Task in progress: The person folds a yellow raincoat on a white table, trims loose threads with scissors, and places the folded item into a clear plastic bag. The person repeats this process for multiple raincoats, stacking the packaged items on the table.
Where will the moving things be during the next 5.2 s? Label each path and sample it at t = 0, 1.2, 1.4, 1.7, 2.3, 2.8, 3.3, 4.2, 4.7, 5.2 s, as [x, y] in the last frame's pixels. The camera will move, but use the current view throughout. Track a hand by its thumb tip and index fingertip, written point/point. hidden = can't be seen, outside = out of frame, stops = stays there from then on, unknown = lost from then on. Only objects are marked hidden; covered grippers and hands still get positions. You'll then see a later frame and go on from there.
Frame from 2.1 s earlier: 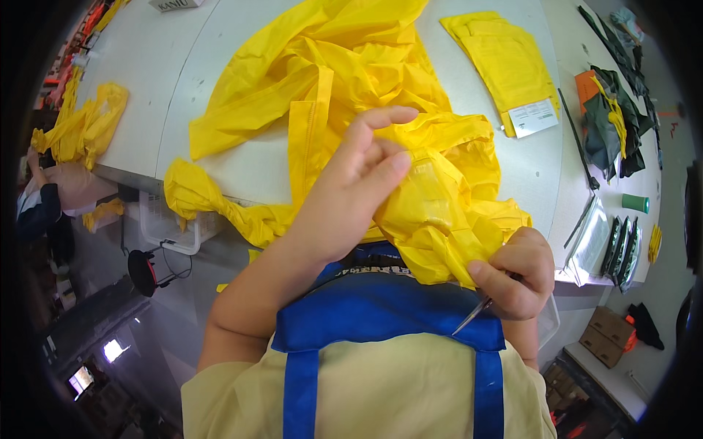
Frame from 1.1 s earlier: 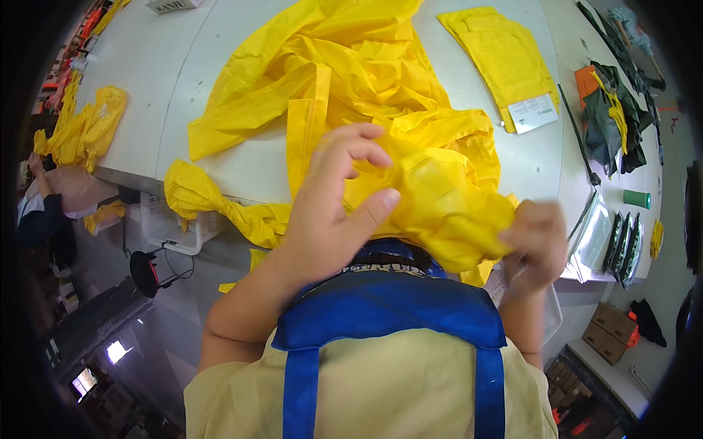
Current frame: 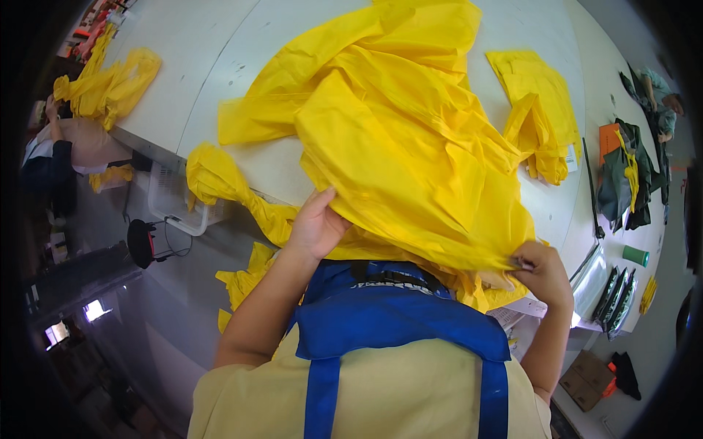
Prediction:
yellow raincoat: [401, 148] [381, 127] [432, 136] [496, 139] [469, 144] [451, 141] [453, 146] [475, 149] [484, 138] [472, 138]
metal thread snips: [518, 263] [402, 97] [434, 106] [476, 121] [534, 148] [440, 175] [461, 190] [537, 172] [520, 198] [533, 200]
left hand: [328, 185]/[344, 170] [365, 165]/[368, 153] [344, 97]/[321, 65] [409, 146]/[402, 109] [388, 171]/[393, 151] [375, 183]/[373, 166] [403, 154]/[405, 149] [452, 177]/[457, 174] [467, 192]/[474, 188] [468, 243]/[470, 232]
right hand: [517, 271]/[517, 256] [407, 120]/[398, 107] [584, 25]/[572, 20] unknown

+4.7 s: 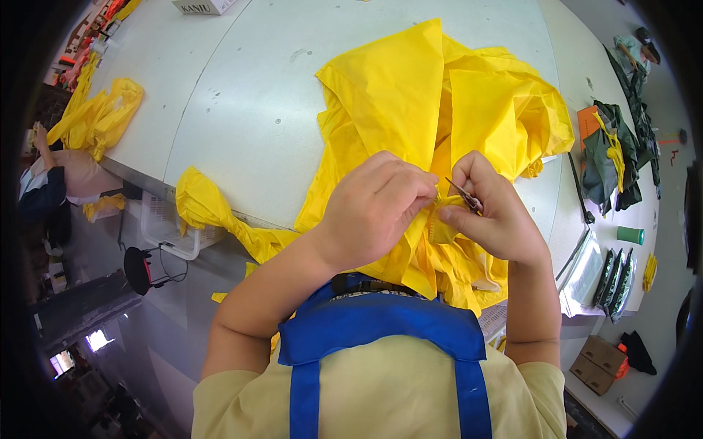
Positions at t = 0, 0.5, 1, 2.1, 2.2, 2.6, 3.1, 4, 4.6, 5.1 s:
yellow raincoat: [434, 143] [426, 144] [447, 165] [381, 151] [387, 157] [370, 158] [384, 156] [370, 147] [394, 170] [399, 170]
metal thread snips: [468, 198] [489, 196] [553, 192] [562, 191] stops
left hand: [422, 198]/[426, 193] [432, 246]/[433, 235] [323, 84]/[334, 89] [214, 32]/[216, 16] [214, 59]/[214, 37] [227, 135]/[229, 82] [186, 163]/[193, 120] [222, 107]/[233, 86] [169, 78]/[177, 75] [286, 157]/[275, 152]
right hand: [446, 215]/[461, 191] [463, 197]/[482, 186] [541, 188]/[545, 190] [523, 218]/[523, 205] [565, 245]/[569, 243] [508, 208]/[519, 193] [526, 145]/[530, 127] [284, 142]/[289, 146] [543, 232]/[542, 243] [512, 220]/[518, 203]

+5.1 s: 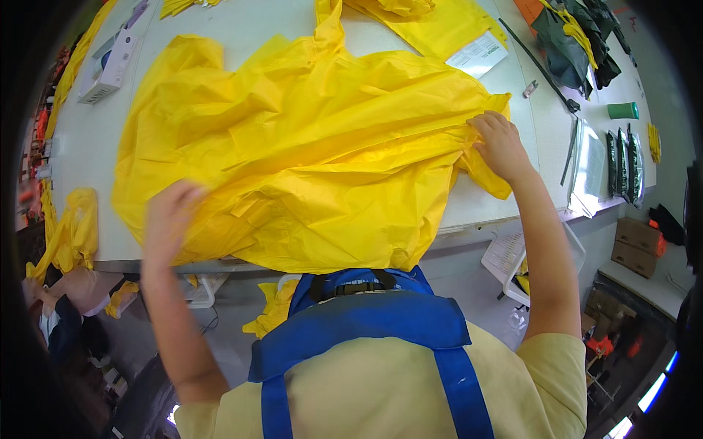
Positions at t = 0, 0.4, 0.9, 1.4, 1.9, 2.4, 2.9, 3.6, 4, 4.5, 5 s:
yellow raincoat: [313, 154] [321, 145] [327, 141] [316, 146] [323, 154] [308, 165] [321, 152] [327, 153] [323, 164] [316, 171] [316, 174]
metal thread snips: [531, 88] [531, 88] [531, 88] [531, 88] [531, 88] [531, 88] [531, 88] [530, 71] [459, 125] [358, 197] [367, 196]
left hand: [204, 201]/[197, 200] [400, 143]/[394, 140] [402, 144]/[393, 142] [397, 146]/[384, 144] [285, 219]/[285, 215] [286, 200]/[282, 197] [290, 201]/[285, 198] [334, 197]/[329, 177] [337, 201]/[333, 198] [332, 205]/[327, 203] [326, 206]/[321, 205]
right hand: [478, 142]/[476, 120] [479, 129]/[478, 125] [479, 130]/[481, 125] [490, 123]/[493, 119] [397, 158]/[395, 152] [386, 168]/[385, 162] [385, 170]/[387, 163] [529, 73]/[537, 74] [455, 123]/[451, 114] [368, 195]/[359, 186] [371, 197]/[366, 188]

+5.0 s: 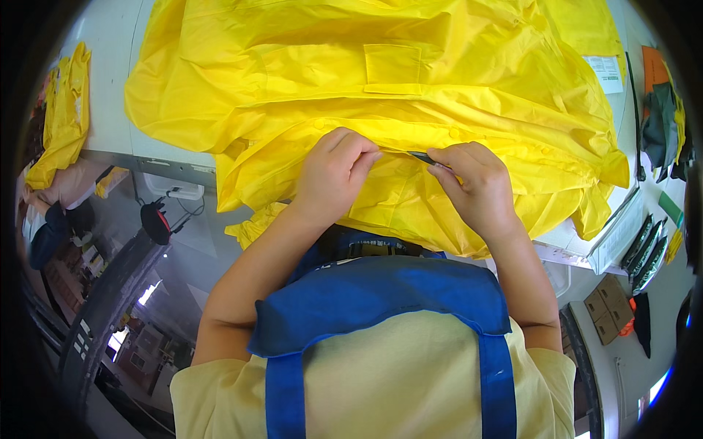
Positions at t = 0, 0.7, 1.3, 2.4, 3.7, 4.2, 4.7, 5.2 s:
yellow raincoat: [379, 110] [377, 114] [374, 109] [348, 102] [297, 86] [300, 92] [361, 83] [418, 26]
metal thread snips: [425, 158] [422, 160] [396, 152] [395, 153] [225, 262] [237, 243] hidden hidden
left hand: [375, 155]/[370, 152] [375, 157]/[369, 156] [378, 157]/[373, 158] [236, 181]/[220, 168] [227, 207]/[237, 193] [236, 248]/[236, 223] [196, 174]/[186, 148] unknown
right hand: [437, 171]/[437, 159] [435, 173]/[435, 158] [428, 166]/[419, 156] [382, 158]/[382, 140] [258, 237]/[226, 237] [272, 223]/[254, 221] [556, 205]/[566, 206] [673, 239]/[665, 221]

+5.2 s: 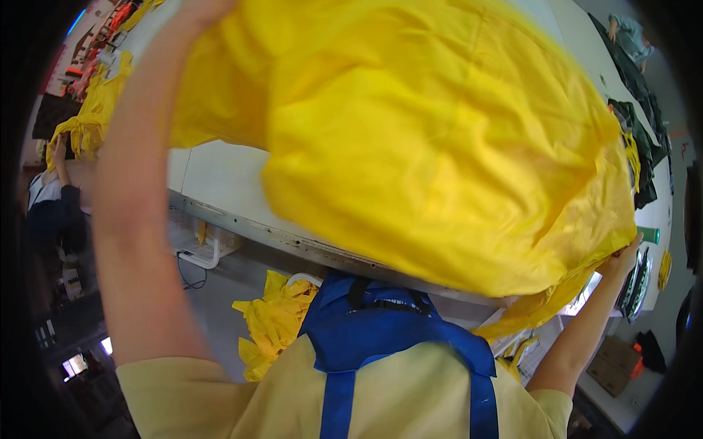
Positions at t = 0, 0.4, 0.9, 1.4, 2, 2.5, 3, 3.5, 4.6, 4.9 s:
yellow raincoat: [428, 143] [394, 144] [395, 147] [388, 177] [367, 188] [349, 75] [390, 75] [421, 66] [414, 77] [384, 121]
left hand: outside [230, 178]/[217, 173] [286, 159]/[283, 153] [236, 154]/[241, 144] [198, 213]/[206, 194] unknown
right hand: [635, 233]/[625, 226] [535, 279]/[531, 268] [573, 247]/[567, 233] [617, 221]/[614, 208] [612, 223]/[605, 215] unknown

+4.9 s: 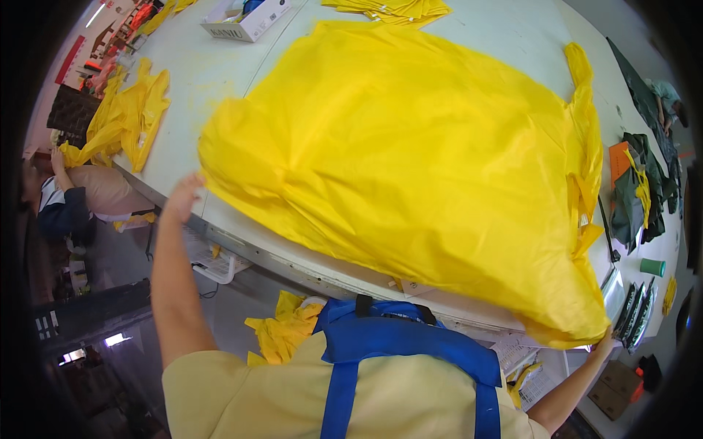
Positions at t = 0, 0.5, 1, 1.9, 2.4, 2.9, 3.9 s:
yellow raincoat: [417, 165] [391, 183] [400, 182] [444, 183] [462, 199] [460, 199] [495, 193]
metal thread snips: hidden hidden hidden [561, 236] [599, 252] hidden hidden
left hand: [201, 171]/[205, 169] [202, 210]/[206, 207] [244, 204]/[231, 186] [282, 185]/[273, 166] [313, 181]/[309, 157] [474, 343]/[483, 339] [474, 245]/[473, 247]
right hand: [611, 327]/[611, 326] [582, 337]/[581, 337] [589, 336]/[593, 335] [568, 235]/[577, 225] [594, 245]/[592, 241] [509, 363]/[503, 359] [580, 272]/[577, 263]

